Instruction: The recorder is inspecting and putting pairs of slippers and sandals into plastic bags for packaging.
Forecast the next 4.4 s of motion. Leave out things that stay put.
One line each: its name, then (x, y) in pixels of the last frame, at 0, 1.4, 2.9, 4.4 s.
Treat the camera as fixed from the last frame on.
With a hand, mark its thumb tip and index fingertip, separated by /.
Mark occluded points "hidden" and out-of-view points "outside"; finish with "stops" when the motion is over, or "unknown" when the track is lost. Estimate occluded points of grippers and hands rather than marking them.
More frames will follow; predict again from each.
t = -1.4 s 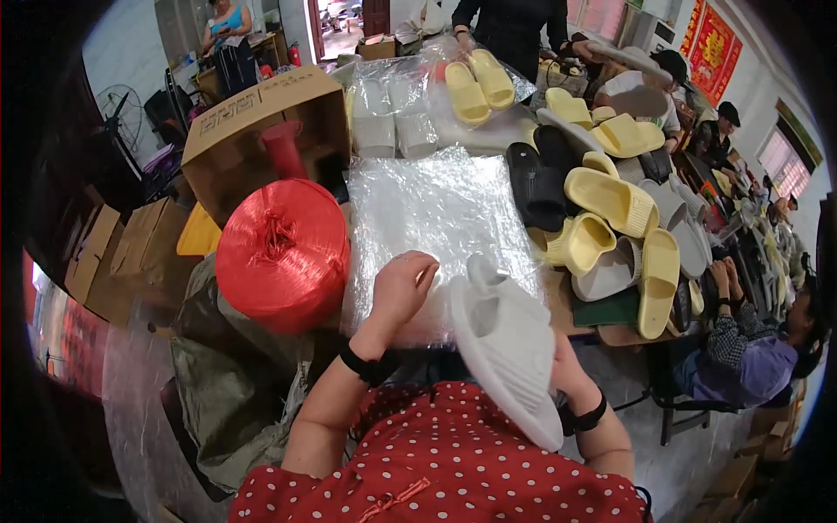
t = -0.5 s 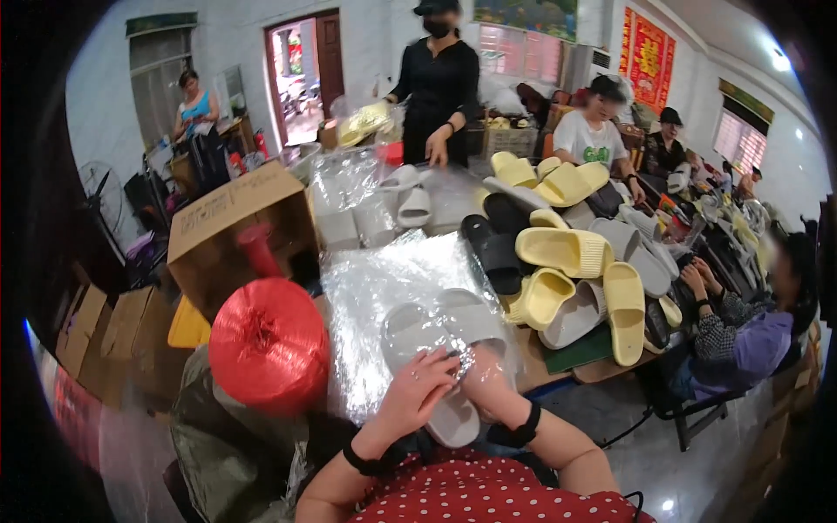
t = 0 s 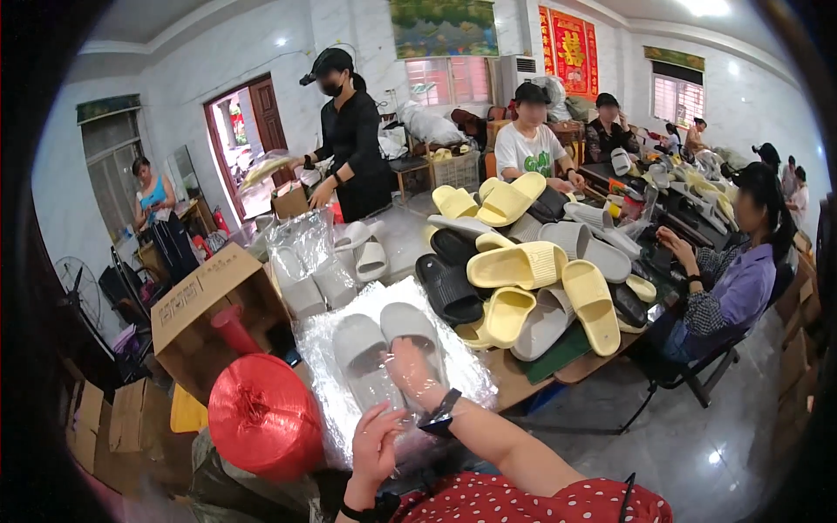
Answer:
pair of gray slippers: (387, 353) (385, 371) (385, 371) (402, 352)
left hand: (394, 431)/(399, 429) (344, 440)/(348, 428) (358, 420)/(358, 434) (377, 434)/(372, 404)
right hand: (381, 359)/(394, 351) (471, 415)/(449, 407) (422, 407)/(420, 392) (436, 399)/(447, 372)

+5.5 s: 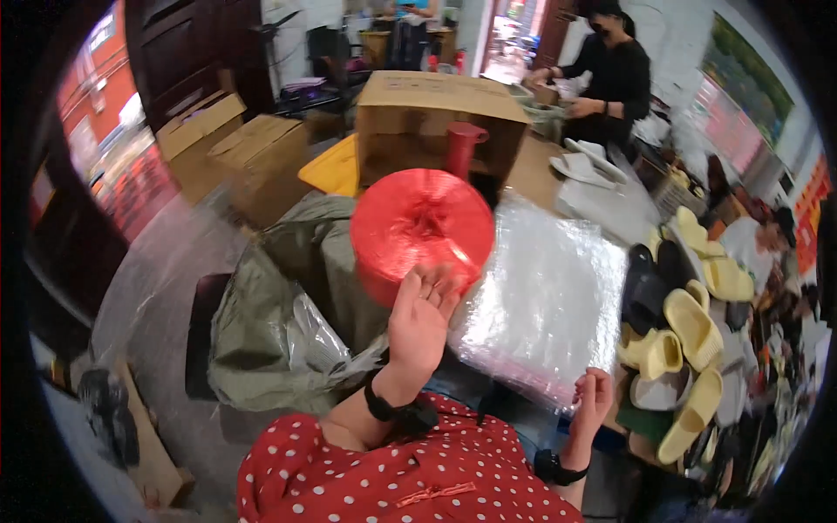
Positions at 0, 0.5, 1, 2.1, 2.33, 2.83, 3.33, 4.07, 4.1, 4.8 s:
yellow slipper: (700, 408) (700, 408) (688, 401) (699, 278) (657, 265) (588, 317) (578, 310) (603, 342) (607, 348) (641, 387)
yellow slipper: (672, 350) (672, 350) (672, 350) (609, 319) (535, 332) (522, 297) (526, 305) (567, 352) (571, 359) (617, 399)
left hand: (396, 275)/(422, 266) (510, 361)/(521, 326) (497, 364)/(503, 328) (502, 367)/(513, 325) (528, 348)/(532, 298) (511, 281)/(508, 265) (512, 338)/(504, 287) (492, 371)/(514, 333) (494, 372)/(515, 335) (522, 352)/(534, 338)
right hand: (590, 376)/(588, 372) (663, 373)/(673, 370) (668, 395)/(677, 411) (690, 300)/(681, 295) (633, 297)/(628, 285) (573, 303)/(564, 315) (534, 311)/(555, 300) (590, 354)/(587, 357) (591, 361)/(587, 362) (624, 401)/(628, 387)

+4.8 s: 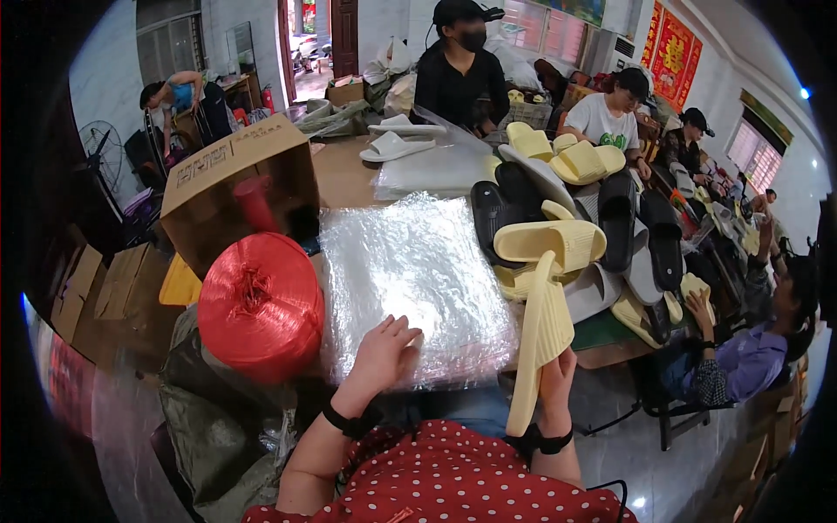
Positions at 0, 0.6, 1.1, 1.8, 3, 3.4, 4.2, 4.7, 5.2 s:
yellow slipper: (553, 320) (472, 354) (491, 343) (454, 282) (443, 295) stops
yellow slipper: (536, 343) (456, 380) (446, 375) (397, 289) stops
left hand: (415, 351)/(418, 332) (423, 306)/(424, 302) (431, 322)/(434, 314) (455, 364)/(461, 353) (355, 363)/(342, 333) (344, 365)/(348, 347) (368, 372)/(357, 356) (358, 343)/(358, 360) (421, 364)/(419, 327)
right hand: (545, 341)/(541, 325) (477, 376)/(469, 364) (464, 373)/(479, 373) (415, 297)/(426, 300) (489, 337)/(495, 315) (514, 350)/(502, 328) (512, 335)/(512, 337) (502, 316)/(500, 328) (500, 323)/(504, 330)

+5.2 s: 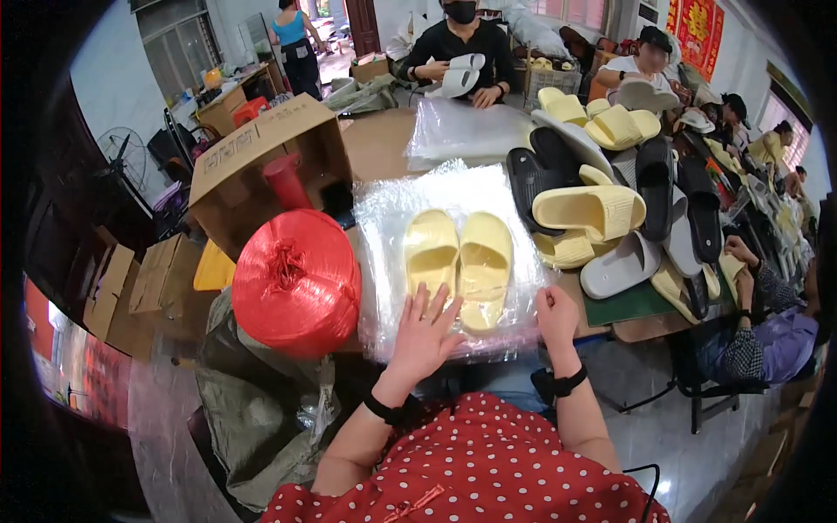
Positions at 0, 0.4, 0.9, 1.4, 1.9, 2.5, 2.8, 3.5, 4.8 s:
yellow slipper: (484, 269) (484, 269) (484, 270) (491, 268) (496, 270) (494, 256) (236, 279) hidden hidden
yellow slipper: (432, 264) (432, 264) (432, 270) (441, 264) (444, 274) (401, 309) (197, 367) hidden hidden
pair of yellow slippers: (588, 209) (588, 209) (588, 209) (588, 209) (588, 209) (588, 209) (588, 209) (588, 209) (554, 185)
clear plastic bag: (452, 259) (455, 255) (454, 257) (457, 255) (467, 256) (480, 260) (317, 251) hidden hidden
left hand: (459, 336)/(458, 298) (454, 334)/(454, 299) (443, 313)/(395, 287) (446, 312)/(410, 282) (448, 311)/(441, 283) (468, 350)/(477, 319) (361, 339)/(370, 312) (423, 324)/(415, 300) (461, 336)/(448, 299)
right hand: (539, 293)/(543, 300) (462, 331)/(465, 296) (480, 309)/(508, 273) unknown

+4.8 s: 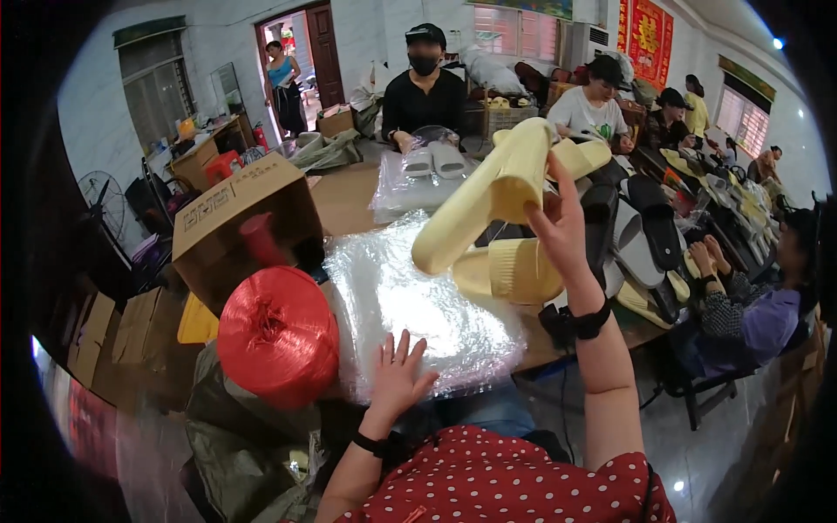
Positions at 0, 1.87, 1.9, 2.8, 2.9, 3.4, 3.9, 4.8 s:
pair of yellow slippers: (504, 225) (417, 329) (418, 327) (540, 327) (527, 345) (483, 369) (454, 337) (409, 305)
clear plastic bag: (421, 314) (421, 314) (421, 314) (411, 306) (413, 306) (407, 293) (414, 301) (414, 308)
left hand: (436, 374)/(421, 341) (436, 375)/(425, 344) (437, 374)/(424, 343) (434, 340)/(431, 324) (433, 328)/(433, 321) (435, 319)/(438, 309) (462, 351)/(472, 330) (415, 384)/(397, 341)
right hand: (525, 205)/(546, 158) (402, 336)/(430, 321) (402, 328)/(430, 320) (554, 335)/(558, 313) (541, 348)/(538, 324) (503, 379)/(503, 371) (468, 356)/(465, 345) (426, 359)/(427, 331)

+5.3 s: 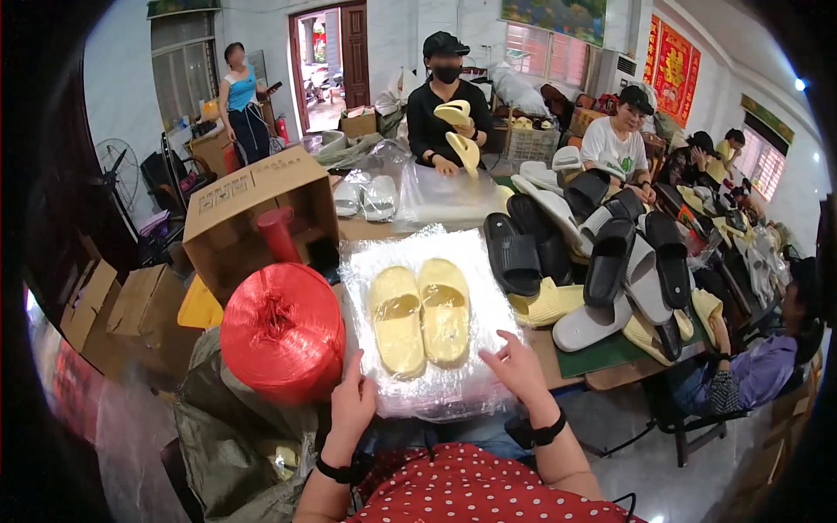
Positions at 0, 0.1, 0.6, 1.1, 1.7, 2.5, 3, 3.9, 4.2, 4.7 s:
pair of yellow slippers: (420, 316) (420, 316) (420, 316) (420, 316) (420, 316) (420, 316) (421, 315) (449, 299) (464, 300) (453, 317)
clear plastic bag: (429, 324) (429, 324) (427, 327) (429, 323) (431, 325) (432, 315) (429, 308) (455, 290) (472, 292) (463, 305)
left hand: (372, 381)/(359, 352) (365, 380)/(354, 353) (364, 396)/(369, 370) (379, 405)/(378, 376) (384, 382)/(387, 381) (393, 353)/(393, 367) (402, 349)/(380, 342) (425, 355)/(411, 332) (431, 369)/(426, 335) (459, 396)/(465, 378)
right hand: (484, 354)/(501, 334) (482, 363)/(500, 339) (512, 365)/(498, 356) (508, 375)/(508, 365) (513, 343)/(510, 349) (433, 369)/(435, 340) (458, 354)/(470, 323) (479, 351)/(512, 313) (498, 355)/(515, 326) (489, 366)/(504, 333)

